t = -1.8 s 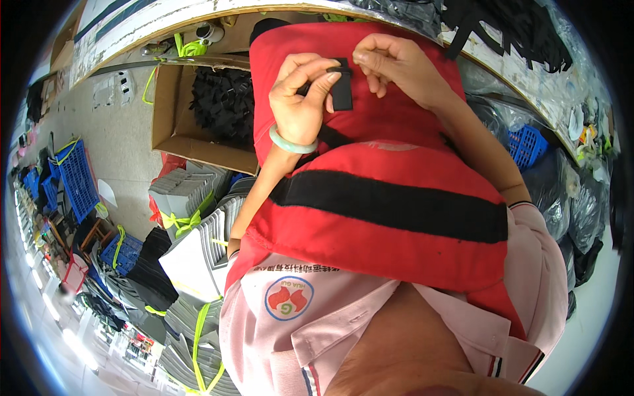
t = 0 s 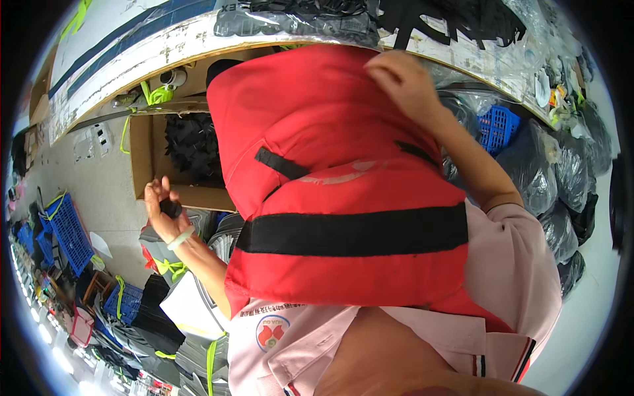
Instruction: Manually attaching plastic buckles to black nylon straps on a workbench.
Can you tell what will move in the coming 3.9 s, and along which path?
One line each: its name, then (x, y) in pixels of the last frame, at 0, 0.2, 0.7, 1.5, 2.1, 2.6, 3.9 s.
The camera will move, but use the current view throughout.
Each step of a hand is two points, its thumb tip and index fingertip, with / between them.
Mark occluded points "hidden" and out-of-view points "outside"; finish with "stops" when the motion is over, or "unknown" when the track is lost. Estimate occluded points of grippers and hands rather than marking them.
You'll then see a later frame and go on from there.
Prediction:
black nylon strap: (404, 35) (404, 44) (337, 105) (320, 114) (297, 89) (298, 99) hidden
black plastic buckle: hidden hidden (294, 104) (289, 108) (282, 82) (289, 91) hidden
left hand: (160, 181)/(161, 171) (236, 130)/(237, 111) (284, 95)/(298, 88) (288, 97)/(295, 94) (272, 88)/(278, 80) (289, 96)/(285, 84) (209, 153)/(201, 133)
right hand: (372, 77)/(367, 68) (412, 59)/(406, 45) (322, 89)/(319, 91) (297, 100)/(288, 98) (303, 78)/(303, 80) (302, 92)/(305, 97) (412, 17)/(412, 12)

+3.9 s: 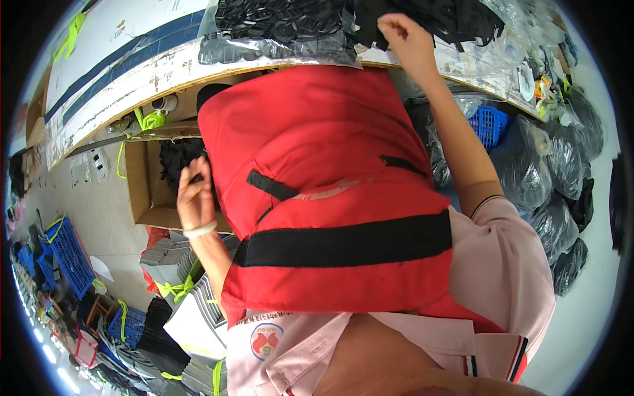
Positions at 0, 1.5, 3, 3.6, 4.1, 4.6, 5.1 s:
black nylon strap: hidden (307, 122) (273, 118) (278, 136) (279, 139) (278, 145) (278, 144)
black plastic buckle: (197, 179) (264, 110) (267, 113) (278, 129) (277, 136) (277, 144) (278, 144)
left hand: (200, 184)/(190, 165) (273, 123)/(270, 110) (270, 124)/(264, 113) (273, 139)/(272, 129) (274, 143)/(271, 135) (273, 151)/(273, 142) (274, 151)/(273, 143)
right hand: (382, 28)/(381, 23) (280, 99)/(277, 113) (276, 112)/(274, 103) (281, 123)/(281, 125) (277, 110)/(271, 104) (273, 125)/(273, 122) (277, 126)/(277, 126)

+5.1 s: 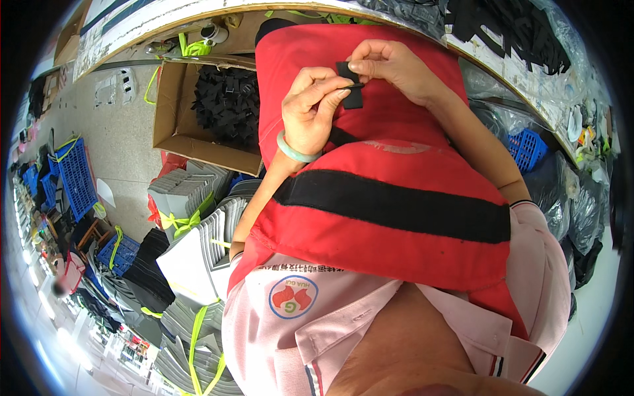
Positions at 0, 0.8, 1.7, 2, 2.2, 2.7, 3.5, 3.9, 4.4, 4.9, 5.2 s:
black nylon strap: hidden hidden hidden hidden hidden hidden (487, 9) (435, 44) (418, 68) (400, 65) (379, 44)
black plastic buckle: hidden hidden hidden hidden hidden (400, 40) (395, 43) (430, 57) (384, 30) (381, 31) (374, 35)
handful of black plastic buckles: hidden hidden hidden outside outside (383, 39) (375, 57) (399, 54) (355, 47) (359, 52) (342, 56)
left hand: (344, 92)/(349, 83) (204, 131)/(192, 121) outside outside outside (408, 46)/(409, 43) (392, 46)/(395, 53) (428, 64)/(425, 59) (383, 40)/(384, 37) (377, 43)/(376, 31) (358, 32)/(362, 35)
right hand: (354, 69)/(352, 70) (338, 84)/(333, 82) (374, 88)/(370, 86) (383, 83)/(376, 80) outside (425, 32)/(408, 35) (482, 20)/(480, 22) (444, 36)/(441, 34) (411, 49)/(406, 58) (400, 31)/(389, 42) (390, 38)/(380, 37)

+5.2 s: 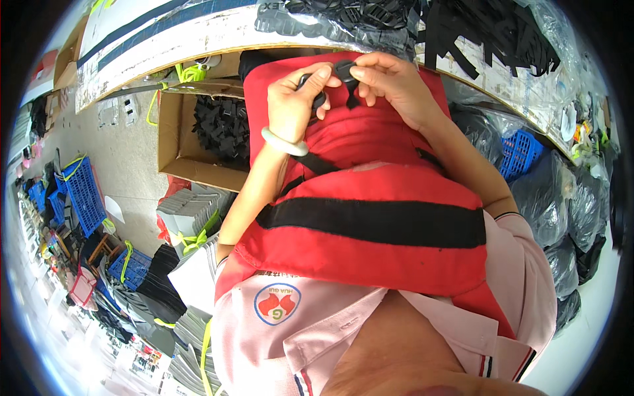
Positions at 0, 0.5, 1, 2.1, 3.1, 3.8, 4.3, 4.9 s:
black nylon strap: (349, 79) (353, 90) (335, 91) (281, 135) hidden hidden hidden hidden
black nylon strap: hidden hidden hidden hidden (429, 46) (435, 49) (377, 120) (372, 111)
black plastic buckle: (343, 70) (338, 72) (339, 92) (277, 137) hidden hidden hidden hidden
black plastic buckle: hidden hidden hidden hidden (324, 103) (342, 99) (334, 92) (330, 84)
handful of black plastic buckles: (314, 96) (310, 87) (310, 108) hidden (308, 133) (310, 107) (311, 102) (294, 109)
left hand: (327, 70)/(333, 71) (334, 77)/(333, 70) (338, 100)/(339, 90) (300, 139)/(294, 107) (317, 100)/(322, 107) (337, 101)/(336, 103) (336, 98)/(331, 91) (325, 94)/(322, 86)
right hand: (358, 72)/(350, 70) (356, 81)/(360, 90) (351, 85)/(343, 90) (300, 125)/(295, 124) (437, 16)/(440, 14) (435, 21)/(442, 22) (352, 91)/(353, 102) (343, 83)/(331, 86)

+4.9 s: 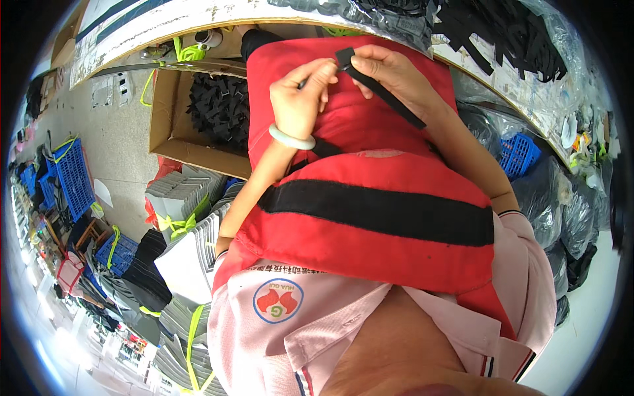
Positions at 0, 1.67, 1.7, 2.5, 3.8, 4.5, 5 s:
black nylon strap: (383, 93) (347, 89) (346, 89) (314, 100) hidden hidden hidden
black plastic buckle: (343, 62) (349, 93) (349, 93) (316, 91) hidden hidden hidden
black plastic buckle: hidden hidden hidden hidden (368, 79) (357, 71) (367, 47)
handful of black plastic buckles: (302, 84) hidden hidden hidden (346, 111) (343, 99) (346, 74)
left hand: (336, 71)/(333, 64) (343, 100)/(350, 92) (342, 101)/(348, 92) (298, 76)/(324, 75) (364, 80)/(369, 78) (350, 70)/(356, 77) (363, 50)/(368, 56)
right hand: (357, 62)/(343, 64) (355, 71)/(355, 67) (353, 73)/(354, 68) (323, 99)/(325, 99) (394, 74)/(387, 81) (453, 39)/(458, 34) (499, 4)/(503, 0)

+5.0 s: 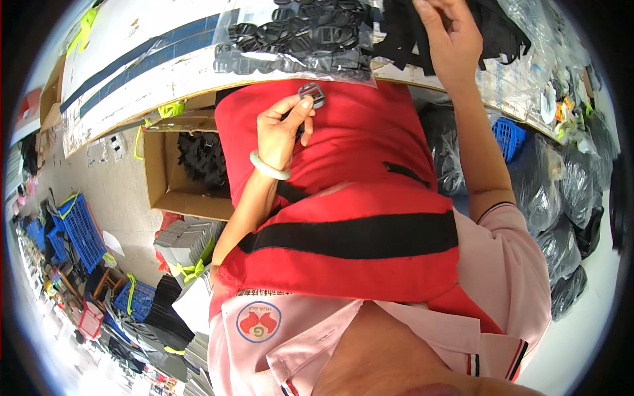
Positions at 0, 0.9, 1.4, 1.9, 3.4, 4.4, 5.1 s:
black nylon strap: (424, 40) (334, 120) (305, 117) (297, 120) hidden hidden hidden
black plastic buckle: (311, 95) (301, 106) (289, 103) (293, 110) hidden hidden hidden
handful of black plastic buckles: (297, 127) (289, 131) (285, 133) (263, 135) (275, 139) (281, 143) (288, 129)
left hand: (308, 100)/(314, 103) (303, 113)/(300, 107) (284, 109)/(291, 105) (292, 121)/(288, 110) (280, 131)/(284, 130) (284, 133)/(282, 133) (298, 128)/(299, 136)
right hand: (429, 6)/(432, 0) (313, 93)/(303, 95) (306, 109)/(308, 114) (309, 96)/(306, 104) (403, 36)/(401, 29) (391, 38)/(395, 29) (386, 36)/(383, 35)

